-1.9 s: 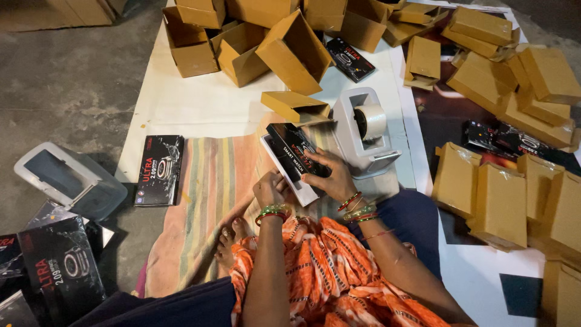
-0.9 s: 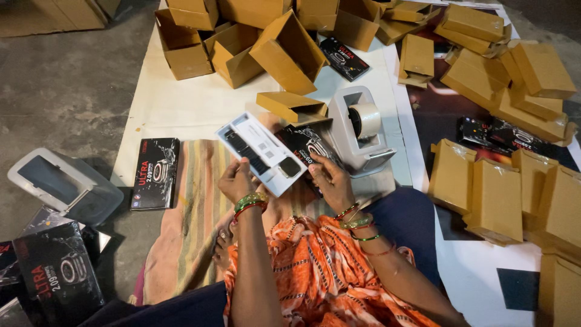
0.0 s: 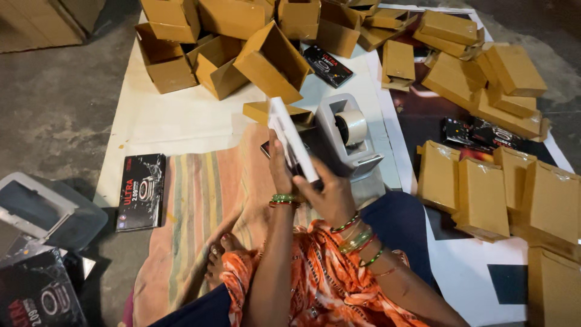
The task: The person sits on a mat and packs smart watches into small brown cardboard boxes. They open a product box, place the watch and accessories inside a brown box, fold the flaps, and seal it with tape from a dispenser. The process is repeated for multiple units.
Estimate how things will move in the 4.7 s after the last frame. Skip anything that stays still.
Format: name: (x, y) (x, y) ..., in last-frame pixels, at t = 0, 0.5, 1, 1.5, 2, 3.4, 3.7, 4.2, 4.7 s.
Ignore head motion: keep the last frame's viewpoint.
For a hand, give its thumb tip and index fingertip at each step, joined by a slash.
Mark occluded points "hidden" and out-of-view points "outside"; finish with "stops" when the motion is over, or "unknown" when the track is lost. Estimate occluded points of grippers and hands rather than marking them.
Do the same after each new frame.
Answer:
black printed smart watch box lid: (313, 148) (313, 148) (313, 148) (313, 148) (318, 162) (331, 157) (325, 170) (323, 170) (310, 158)
white watch box tray: (293, 140) (291, 134) (333, 140) (272, 181) (271, 173) stops
smart watch body: (290, 172) (292, 172) (272, 175) (228, 177) (243, 178) (263, 178) (262, 177) (242, 175) (242, 175)
black watch strap: hidden hidden (263, 142) (211, 145) (229, 151) (252, 145) (251, 144) (224, 144) (224, 143)
white folded paper manual: (266, 144) (270, 142) (248, 140) (192, 146) (211, 150) (236, 143) (234, 140) (206, 143) (206, 142)
white charging cable: hidden (277, 157) (255, 160) (206, 164) (223, 169) (245, 163) (244, 162) (221, 164) (221, 163)
left hand: (280, 145)/(277, 132) (264, 155)/(275, 141) (242, 155)/(248, 136) (187, 167)/(193, 142) (203, 167)/(212, 147) (226, 160)/(237, 142) (224, 162)/(234, 143) (200, 164)/(209, 143) (199, 164)/(207, 144)
right hand: (299, 182)/(308, 159) (312, 166)/(320, 138) (358, 162)/(362, 147) (289, 200)/(290, 181) (296, 207)/(308, 186) (318, 191)/(319, 190) (293, 192)/(293, 187) (325, 221)/(327, 212) (311, 199)/(317, 192)

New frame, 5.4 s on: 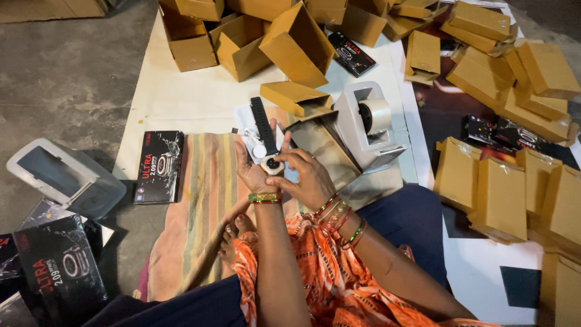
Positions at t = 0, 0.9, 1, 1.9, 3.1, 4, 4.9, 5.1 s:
smart watch body: (272, 163) (308, 157) (313, 154) (298, 177) (294, 179) (293, 184) stops
black watch strap: (263, 125) (240, 124) (232, 125) (225, 129) (236, 127) (274, 129) (276, 153) (279, 153)
white folded paper manual: (245, 120) (222, 122) (212, 122) (207, 128) (217, 125) (238, 131) (216, 154) (221, 155)
white charging cable: (255, 145) (235, 143) (229, 144) (224, 148) (233, 146) (233, 143) (217, 165) (220, 167)
left hand: (233, 143)/(251, 121) (211, 145)/(225, 123) (206, 147)/(214, 124) (201, 148)/(210, 127) (211, 146)/(222, 125) (241, 141)/(240, 131) (219, 161)/(217, 153) (224, 162)/(226, 152)
right hand: (268, 182)/(278, 158) (315, 155)/(310, 152) (321, 156)/(318, 152) (300, 182)/(307, 170) (302, 182)/(293, 182) (274, 136)/(277, 137) (291, 164)/(292, 155) (286, 163)/(289, 154)

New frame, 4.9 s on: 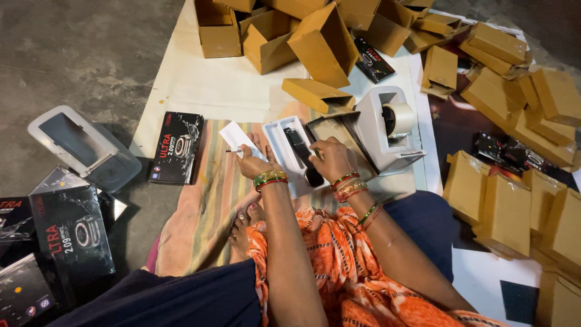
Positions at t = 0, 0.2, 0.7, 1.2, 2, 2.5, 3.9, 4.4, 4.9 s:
white folded paper manual: (240, 141) (243, 143) (247, 143) (249, 143) (251, 136) (279, 113) (288, 122) (298, 149) (298, 148)
white charging cable: (239, 152) (241, 155) (245, 153) (246, 153) (248, 147) (275, 137) hidden (284, 159) (284, 157)
left hand: (242, 148)/(240, 140) (245, 150)/(248, 141) (250, 150)/(249, 143) (249, 149)/(249, 141) (250, 143)/(253, 134) (274, 132)/(279, 129) (282, 130)/(288, 126) (273, 145)/(272, 146) (275, 147)/(271, 143)
right hand: (311, 159)/(313, 151) (306, 158)/(310, 149) (312, 150)/(308, 139) (313, 163)/(308, 147) (308, 165)/(308, 145) (284, 141)/(287, 133) (301, 139)/(302, 137) (313, 155)/(321, 152) (349, 171)/(362, 152)

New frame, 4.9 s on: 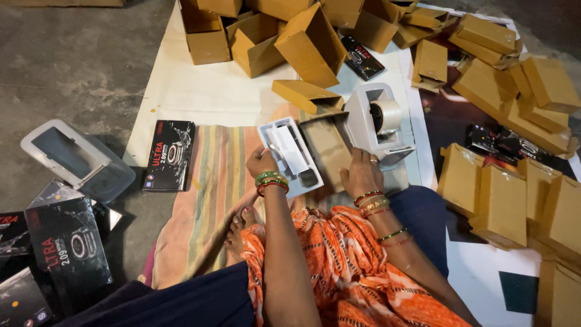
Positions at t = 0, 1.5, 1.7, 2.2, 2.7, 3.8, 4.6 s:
black printed smart watch box lid: (330, 150) (289, 149) (288, 150) (290, 149) (289, 154) (343, 132) (409, 92)
white watch box tray: (290, 157) (274, 152) hidden hidden hidden hidden hidden
small flat brown cardboard box: (307, 97) (307, 97) (307, 97) (307, 97) (307, 97) (307, 97) (294, 88)
left hand: (267, 150)/(264, 147) (262, 150)/(264, 142) (263, 146)/(267, 152) (269, 145)/(267, 148) (270, 147)/(270, 153) (296, 127)/(298, 126) (282, 77)/(270, 79)
right hand: (341, 170)/(353, 151) (288, 193)/(306, 146) (286, 192)/(304, 148) (291, 194)/(296, 150) (295, 184)/(306, 149) (370, 159)/(369, 150) (431, 128)/(430, 117)

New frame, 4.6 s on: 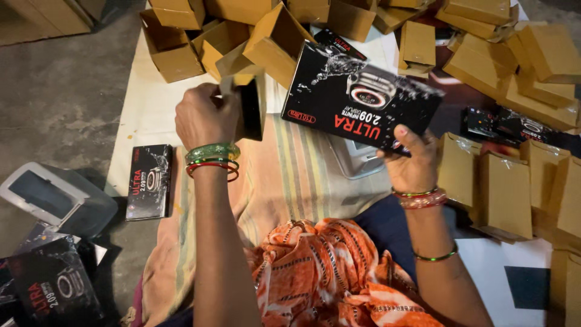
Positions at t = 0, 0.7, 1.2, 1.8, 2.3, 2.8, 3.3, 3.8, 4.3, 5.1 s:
black printed smart watch box lid: (363, 98) (393, 98) (414, 85) (366, 109) (348, 87) (333, 97) (304, 108) (298, 122) (294, 121) (293, 114)
small flat brown cardboard box: (247, 102) (293, 152) (297, 143) (301, 150) (297, 152) (298, 153) (298, 151) (297, 144) stops
left hand: (233, 92)/(222, 94) (288, 98)/(275, 82) (286, 101)/(273, 95) (281, 107)/(286, 109) (271, 131)/(271, 101) (262, 132)/(275, 110) (268, 123)/(269, 108) (266, 119)/(260, 119) (265, 118)/(260, 102) (286, 116)/(275, 106)
right hand: (401, 129)/(400, 116) (427, 123)/(436, 100) (450, 107)/(459, 84) (420, 118)/(429, 87) (400, 95)/(403, 49) (382, 106)/(380, 67) (327, 110)/(323, 77) (336, 103)/(339, 95) (321, 114)/(333, 88) (309, 121)/(313, 100)

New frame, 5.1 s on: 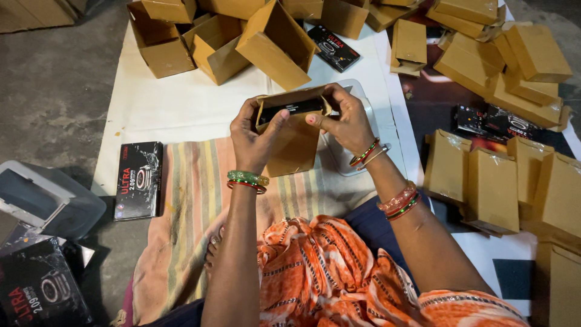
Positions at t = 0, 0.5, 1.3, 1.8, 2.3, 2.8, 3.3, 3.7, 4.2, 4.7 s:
left hand: (285, 112)/(273, 102) (261, 111)/(269, 96) (289, 117)/(277, 95) (274, 115)/(260, 114) (265, 112)/(257, 115) (276, 113)/(277, 100) (276, 116)/(275, 113) (277, 119)/(275, 113) (302, 122)/(288, 111) (303, 122)/(299, 106)
right hand: (308, 117)/(311, 96) (322, 102)/(312, 103) (318, 101)/(312, 94) (312, 112)/(314, 92) (324, 100)/(311, 85) (322, 108)/(311, 98) (316, 124)/(311, 105) (315, 113)/(311, 109) (312, 123)/(312, 113) (379, 129)/(383, 128)

